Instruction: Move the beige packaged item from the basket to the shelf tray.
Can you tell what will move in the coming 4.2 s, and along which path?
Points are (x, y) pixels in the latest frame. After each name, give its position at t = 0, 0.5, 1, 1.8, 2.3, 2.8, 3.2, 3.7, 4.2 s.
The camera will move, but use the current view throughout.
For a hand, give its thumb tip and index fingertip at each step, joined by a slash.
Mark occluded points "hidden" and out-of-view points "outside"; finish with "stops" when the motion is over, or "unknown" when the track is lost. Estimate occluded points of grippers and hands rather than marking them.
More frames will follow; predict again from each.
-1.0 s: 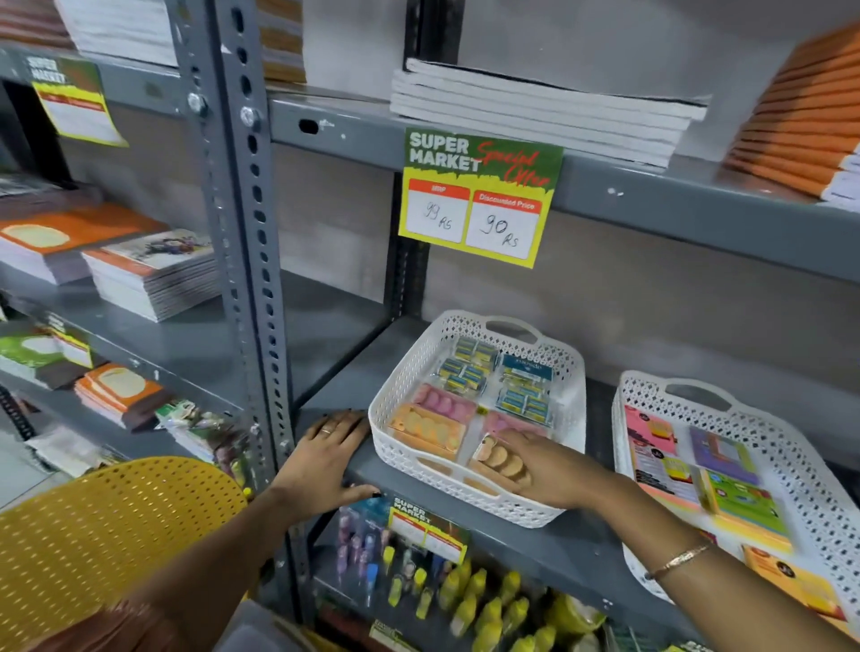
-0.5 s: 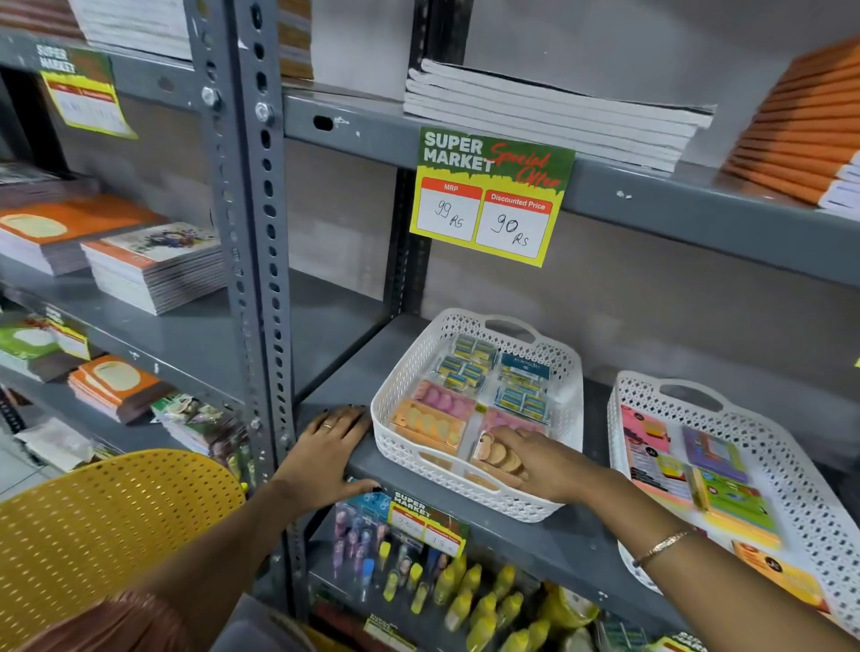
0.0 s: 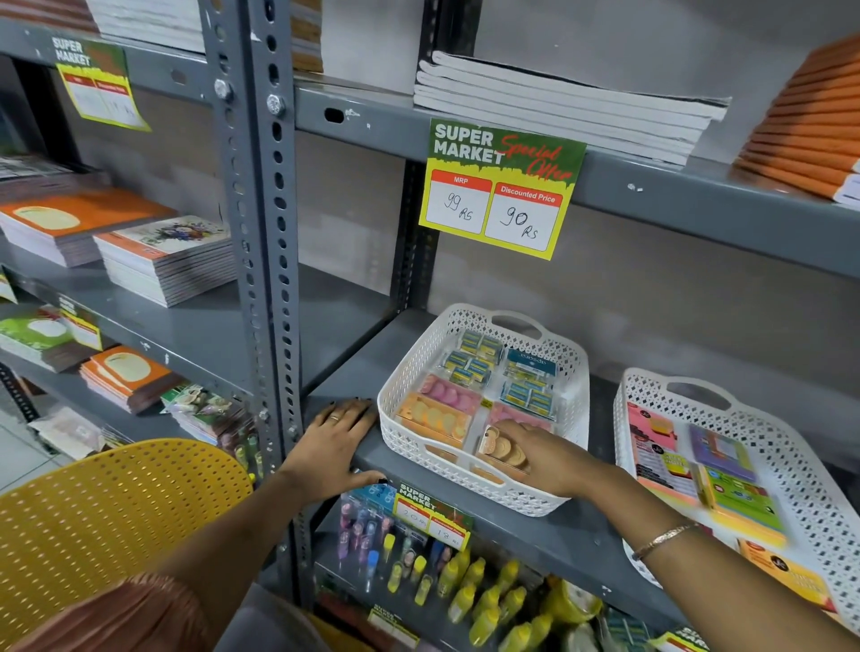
left hand: (384, 475)/(372, 406) (420, 381)/(416, 344) (447, 435)/(466, 412) (702, 533)/(708, 483) (669, 552)/(672, 514) (666, 552)/(663, 513) (835, 549)/(815, 502) outside outside
right hand: (489, 468)/(488, 419) (503, 472)/(494, 425) (515, 476)/(499, 426) (796, 601)/(779, 536) (782, 612)/(755, 556) (778, 606)/(751, 535) outside outside outside

